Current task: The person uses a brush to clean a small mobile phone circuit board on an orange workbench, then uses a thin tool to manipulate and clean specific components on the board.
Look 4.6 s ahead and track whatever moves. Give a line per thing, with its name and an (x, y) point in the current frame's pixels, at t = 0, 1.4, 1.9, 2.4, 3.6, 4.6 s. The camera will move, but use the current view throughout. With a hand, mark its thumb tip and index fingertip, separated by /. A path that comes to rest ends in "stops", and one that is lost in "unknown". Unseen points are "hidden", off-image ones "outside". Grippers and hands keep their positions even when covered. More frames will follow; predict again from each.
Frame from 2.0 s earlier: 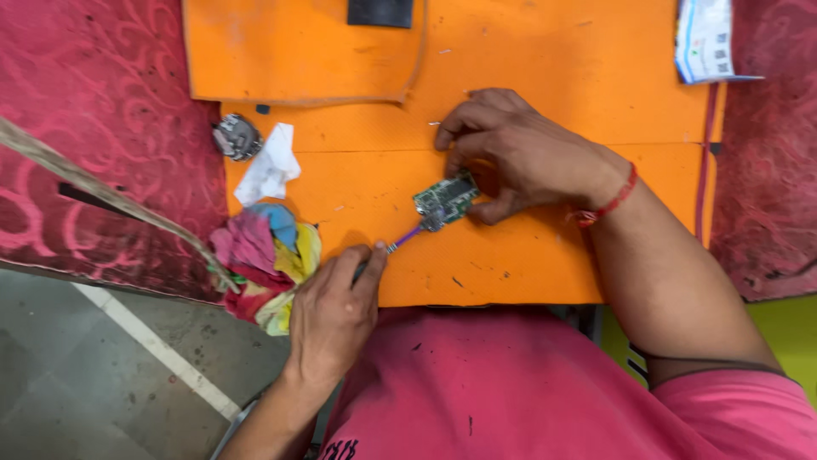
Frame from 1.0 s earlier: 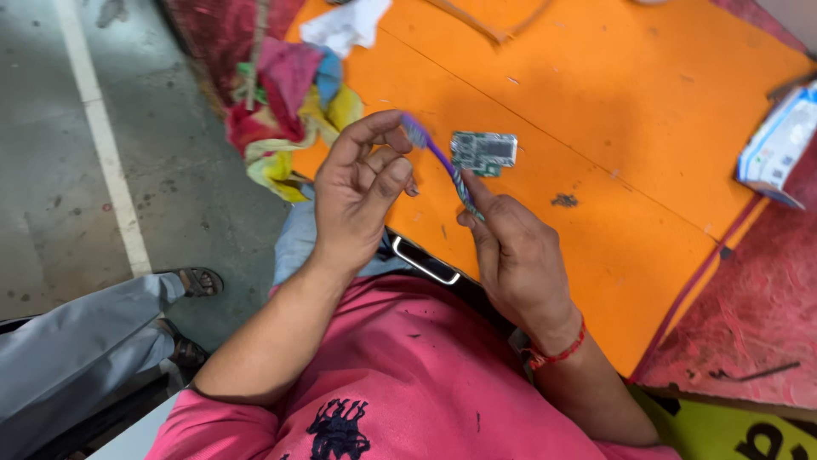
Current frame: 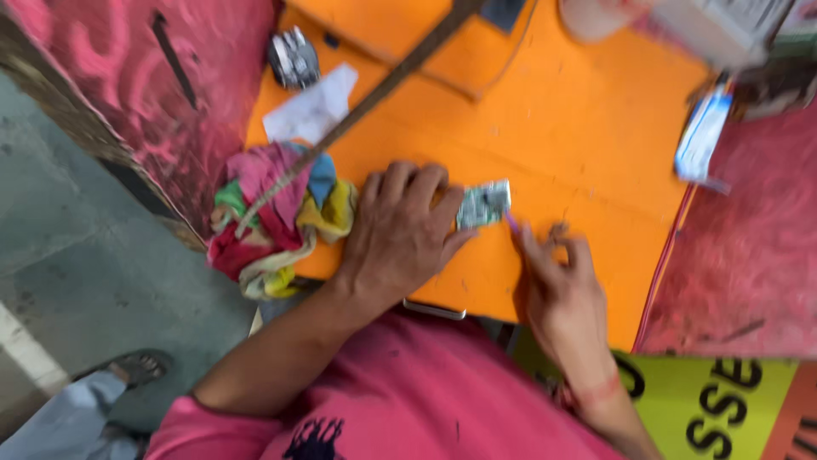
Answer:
purple toothbrush: (518, 233) (516, 221) (521, 217) (503, 227) (496, 258) (486, 247)
small green circuit board: (483, 204) (474, 213) (467, 225) (465, 234) (457, 242) (457, 220)
left hand: (471, 236)/(454, 199) (462, 244)/(450, 209) (447, 254)/(450, 206) (441, 261)/(441, 214) (440, 262)/(421, 266) (455, 252)/(450, 192)
right hand: (531, 269)/(522, 224) (546, 255)/(515, 224) (549, 241)/(520, 211) (532, 255)/(503, 218) (515, 289)/(485, 249) (514, 294)/(483, 240)

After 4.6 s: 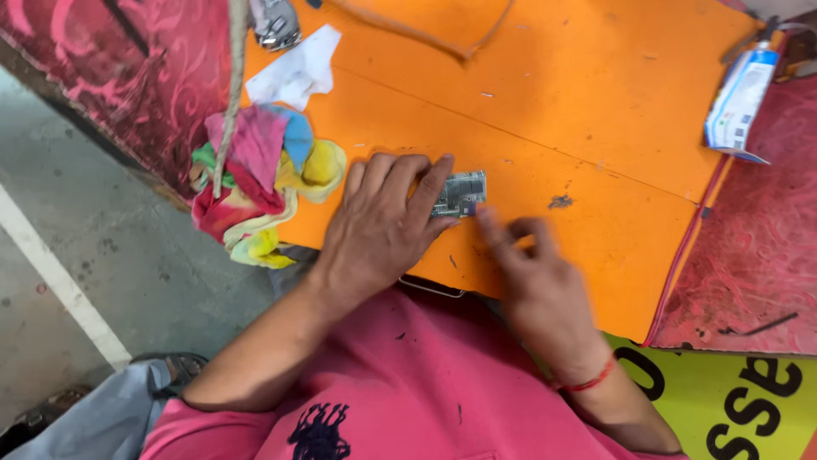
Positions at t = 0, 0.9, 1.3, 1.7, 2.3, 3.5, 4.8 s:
purple toothbrush: (488, 222) (500, 204) (498, 225) (514, 203) (490, 238) (483, 235) (516, 191)
small green circuit board: (458, 193) (473, 195) (476, 191) (472, 198) (478, 191) (474, 192) (468, 196)
left hand: (452, 224)/(447, 158) (460, 224)/(462, 178) (460, 221)/(461, 176) (457, 228)/(455, 172) (460, 228)/(460, 157) (460, 228)/(460, 165) (455, 227)/(455, 175)
right hand: (515, 273)/(485, 214) (524, 260)/(504, 198) (525, 279)/(499, 211) (537, 249)/(513, 194) (522, 272)/(482, 224) (511, 272)/(475, 226) (536, 220)/(513, 183)

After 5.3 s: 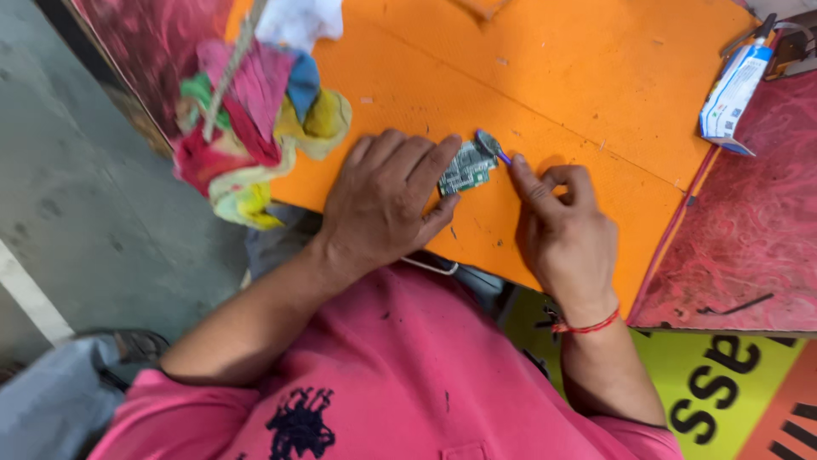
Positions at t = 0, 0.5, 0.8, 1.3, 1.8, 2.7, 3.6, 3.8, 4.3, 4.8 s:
purple toothbrush: (518, 170) (492, 182) (495, 180) (491, 203) (492, 206) (525, 156) (484, 191) (483, 203) (486, 193) (478, 183)
left hand: (451, 200)/(456, 138) (451, 205)/(458, 138) (448, 205)/(450, 142) (463, 212)/(457, 144) (462, 210)/(461, 149) (457, 198)/(460, 137) (455, 188)/(462, 128) stops
right hand: (530, 194)/(514, 158) (505, 226)/(495, 174) (506, 232)/(494, 172) (519, 239)/(496, 203) (518, 235)/(496, 190) (546, 199)/(505, 164) (528, 207)/(492, 165) (521, 228)/(488, 179) (506, 249)/(489, 174) (498, 237)/(481, 174)

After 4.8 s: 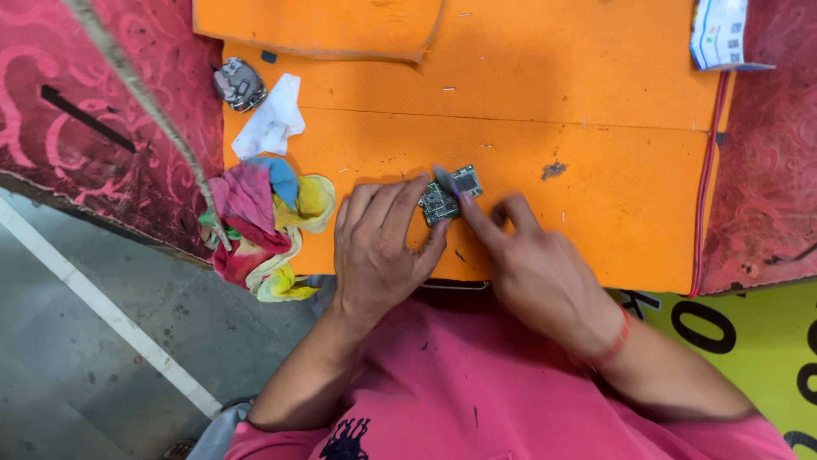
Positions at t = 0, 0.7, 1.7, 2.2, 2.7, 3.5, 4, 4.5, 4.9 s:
purple toothbrush: (468, 208) (480, 209) (481, 224) (472, 232) (470, 216) (486, 229) (459, 205) (484, 215) (512, 195)
left hand: (441, 223)/(425, 172) (444, 218)/(424, 173) (438, 240)/(424, 206) (434, 239)/(412, 186) (436, 230)/(413, 184) (436, 229)/(409, 184) (438, 235)/(414, 180) (437, 231)/(409, 185) (433, 236)/(415, 191)
right hand: (503, 253)/(468, 199) (517, 223)/(476, 187) (523, 242)/(477, 204) (517, 254)/(471, 219) (511, 251)/(468, 210) (523, 256)/(474, 215) (507, 249)/(460, 209) (520, 247)/(479, 201) (525, 234)/(499, 193)

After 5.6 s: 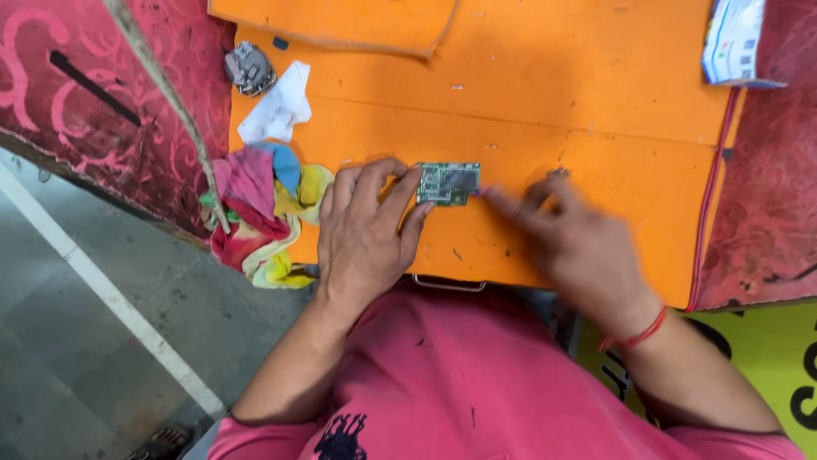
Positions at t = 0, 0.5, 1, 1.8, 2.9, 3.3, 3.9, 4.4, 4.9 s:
purple toothbrush: (497, 198) (457, 175) (388, 169) (382, 170) (392, 188) (393, 205) (408, 187) (405, 209) (426, 166)
small green circuit board: (448, 183) (443, 175) (443, 175) (430, 138) (434, 145) (431, 151) (435, 163) stops
left hand: (425, 204)/(418, 164) (458, 236)/(444, 198) (372, 193)/(379, 178) (360, 186)/(373, 161) (376, 209)/(387, 182) (377, 235)/(384, 197) (393, 209)/(393, 183) (392, 229)/(393, 208) (408, 170)/(387, 169)
right hand: (537, 218)/(496, 173) (474, 223)/(469, 158) (473, 195)/(458, 141) (461, 156)/(440, 124) (469, 158)/(444, 133) (467, 158)/(444, 127) (468, 161)/(446, 132) (480, 161)/(463, 133) (480, 158)/(452, 134)

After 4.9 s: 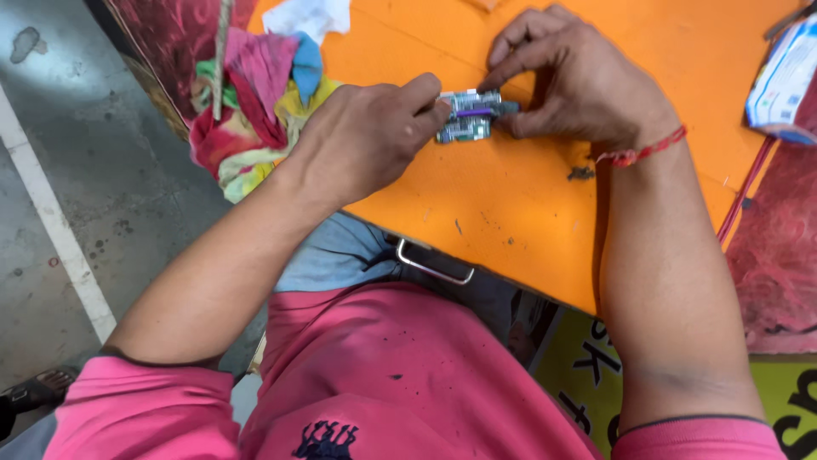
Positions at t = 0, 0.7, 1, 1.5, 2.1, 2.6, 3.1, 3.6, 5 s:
purple toothbrush: (449, 115) (425, 108) (383, 110) (443, 114) (375, 146) (391, 149) (425, 116) (398, 157) (424, 194)
small green circuit board: (466, 115) (454, 111) (458, 122) (459, 106) (452, 126) (445, 119) (450, 105) (458, 114) (468, 178)
left hand: (431, 112)/(409, 108) (396, 120)/(414, 103) (359, 120)/(390, 91) (402, 133)/(428, 108) (361, 162)/(379, 137) (373, 166)/(396, 130) (380, 156)/(402, 118) (374, 182)/(394, 147) (386, 200)/(403, 178)
right hand: (504, 128)/(484, 91) (498, 130)/(485, 92) (494, 134)/(486, 97) (493, 131)/(480, 90) (490, 144)/(476, 106) (489, 135)/(478, 100) (486, 124)/(476, 86) (494, 131)/(482, 96) (491, 212)/(509, 181)

